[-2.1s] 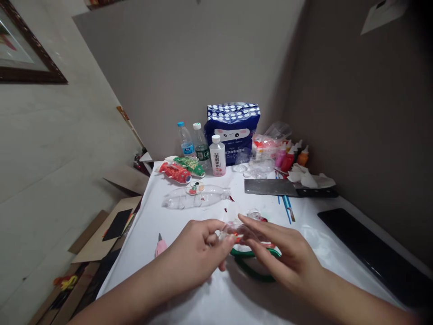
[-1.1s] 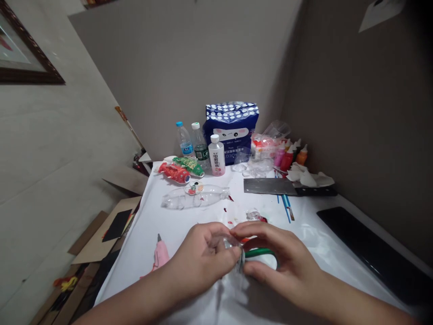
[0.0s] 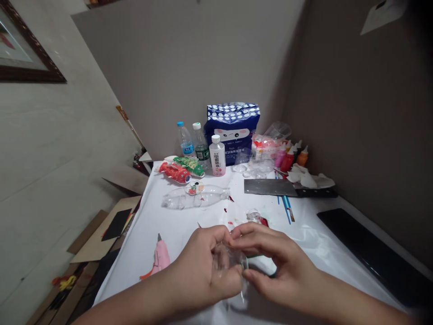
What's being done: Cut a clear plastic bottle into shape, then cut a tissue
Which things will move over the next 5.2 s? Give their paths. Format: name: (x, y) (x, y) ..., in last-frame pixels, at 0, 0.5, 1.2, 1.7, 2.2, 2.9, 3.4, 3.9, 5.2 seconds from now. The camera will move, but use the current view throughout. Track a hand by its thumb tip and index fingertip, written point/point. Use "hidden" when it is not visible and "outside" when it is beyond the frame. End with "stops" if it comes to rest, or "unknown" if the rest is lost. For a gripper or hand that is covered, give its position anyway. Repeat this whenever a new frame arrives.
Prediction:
clear plastic bottle cutout: (231, 266) (232, 253) (227, 244) (229, 243) (233, 241) (233, 240) (233, 237) (233, 241) (232, 243)
left hand: (238, 275)/(235, 262) (237, 244)/(236, 236) (238, 256)/(245, 240) (236, 250)/(239, 248) (235, 250)/(238, 251) (235, 256)/(232, 264) (234, 255)/(232, 265) (247, 248)/(236, 254) (235, 254)/(236, 264)
right hand: (245, 271)/(229, 247) (243, 259)/(232, 235) (240, 253)/(242, 234) (240, 253)/(246, 237) (239, 252)/(244, 237) (245, 256)/(227, 229) (242, 248)/(226, 229) (242, 248)/(227, 230) (239, 257)/(228, 231)

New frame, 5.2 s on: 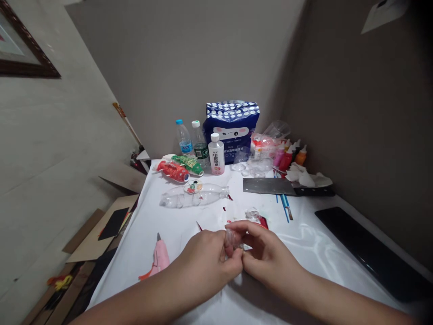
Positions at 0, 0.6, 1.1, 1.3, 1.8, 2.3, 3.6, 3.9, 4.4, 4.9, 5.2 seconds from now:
clear plastic bottle cutout: (232, 241) (233, 244) (235, 244) (237, 245) (235, 250) (238, 247) (234, 247) (237, 256) (251, 255) (254, 261) (252, 263)
left hand: (235, 252)/(236, 262) (231, 248)/(230, 260) (233, 244)/(223, 260) (233, 247)/(226, 264) (239, 259)/(233, 275) (239, 247)/(238, 257) (231, 249)/(241, 258) (231, 248)/(226, 259) (242, 242)/(233, 249) (242, 250)/(231, 262) (247, 255)/(242, 270)
right hand: (239, 256)/(228, 229) (239, 254)/(230, 229) (240, 246)/(235, 221) (244, 249)/(238, 223) (244, 266)/(238, 236) (245, 275)/(236, 233) (236, 255)/(225, 229) (243, 246)/(226, 231) (240, 228)/(231, 227) (243, 244)/(237, 235) (241, 246)/(243, 239)

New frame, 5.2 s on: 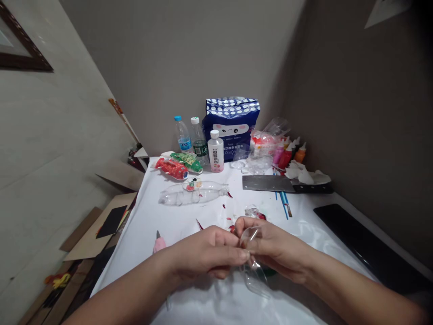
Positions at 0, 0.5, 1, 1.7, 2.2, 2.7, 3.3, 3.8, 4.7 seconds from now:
clear plastic bottle cutout: (254, 260) (236, 242) (248, 243) (250, 251) (253, 250) (250, 250) (253, 262) (258, 273) (253, 267)
left hand: (249, 252)/(244, 268) (237, 225)/(236, 248) (242, 242)/(241, 258) (247, 266)/(237, 269) (248, 262)/(244, 263) (243, 265)/(245, 258) (238, 260)/(232, 271) (234, 271)/(232, 279) (240, 267)/(237, 266)
right hand: (242, 244)/(243, 236) (250, 231)/(242, 225) (251, 228)/(246, 233) (248, 247)/(245, 250) (250, 236)/(250, 253) (249, 251)/(251, 255) (242, 231)/(243, 254) (245, 236)/(244, 261) (245, 233)/(238, 251)

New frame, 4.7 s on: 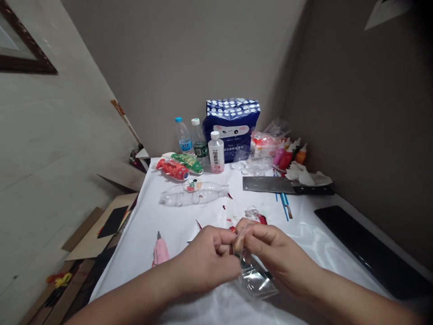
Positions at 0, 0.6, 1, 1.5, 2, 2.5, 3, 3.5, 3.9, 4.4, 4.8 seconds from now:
clear plastic bottle cutout: (252, 268) (253, 272) (246, 254) (249, 251) (252, 267) (253, 268) (244, 256) (242, 253) (237, 254) (234, 245) (232, 251)
left hand: (239, 268)/(237, 267) (244, 285)/(240, 276) (240, 277)/(240, 269) (236, 246)/(235, 244) (235, 261)/(236, 277) (237, 269)/(243, 282) (237, 245)/(238, 258) (233, 238)/(230, 264) (236, 245)/(230, 258) (232, 229)/(233, 252) (237, 239)/(239, 261)
right hand: (244, 234)/(237, 252) (247, 243)/(252, 268) (254, 240)/(260, 270) (246, 236)/(244, 247) (253, 252)/(255, 264) (261, 264)/(258, 277) (249, 254)/(245, 258) (249, 251)/(250, 271) (246, 255)/(237, 265) (244, 261)/(241, 256) (246, 263)/(243, 272)

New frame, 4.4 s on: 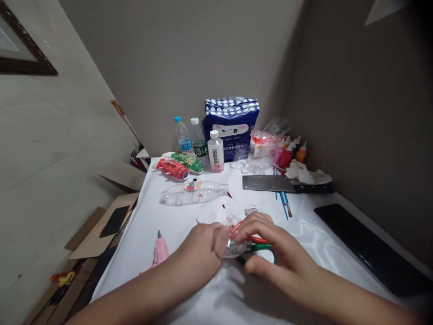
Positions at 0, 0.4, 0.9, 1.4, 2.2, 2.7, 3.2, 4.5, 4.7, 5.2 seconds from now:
clear plastic bottle cutout: (232, 244) (230, 249) (231, 247) (228, 240) (234, 233) (230, 234) (231, 241) (231, 259) (234, 256) (235, 249)
left hand: (230, 227)/(232, 251) (235, 237)/(238, 259) (237, 234)/(235, 256) (238, 228)/(231, 255) (245, 234)/(222, 256) (239, 235)/(227, 246) (238, 235)/(234, 246) (243, 254)/(235, 249) (247, 267)/(237, 262) (242, 257)/(234, 242)
right hand: (242, 259)/(239, 254) (244, 261)/(240, 270) (245, 264)/(249, 278) (240, 261)/(246, 268) (248, 239)/(256, 261) (247, 251)/(248, 257) (246, 253)/(243, 256) (251, 272)/(243, 265) (249, 276)/(248, 275) (247, 261)/(254, 257)

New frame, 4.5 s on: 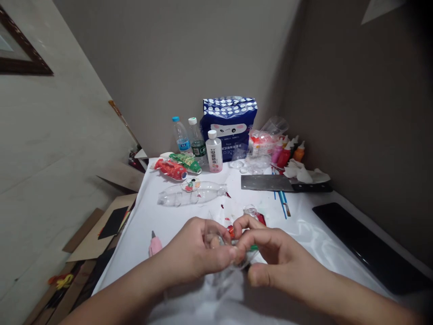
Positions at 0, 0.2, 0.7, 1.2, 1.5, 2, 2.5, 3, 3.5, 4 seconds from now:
clear plastic bottle cutout: (229, 261) (232, 258) (233, 250) (234, 239) (236, 237) (233, 234) (235, 233) (233, 229) (235, 226) (232, 228)
left hand: (241, 256)/(233, 250) (245, 269)/(235, 263) (239, 259)/(232, 243) (238, 249)/(230, 232) (239, 250)/(225, 255) (237, 233)/(216, 255) (234, 224)/(216, 254) (240, 239)/(218, 245) (234, 230)/(231, 253) (228, 234)/(225, 262)
right hand: (248, 274)/(240, 267) (247, 279)/(246, 277) (245, 263)/(252, 258) (241, 257)/(234, 222) (243, 257)/(237, 221) (244, 242)/(231, 223) (246, 228)/(231, 223) (248, 258)/(244, 259) (247, 223)/(247, 234) (248, 236)/(250, 250)

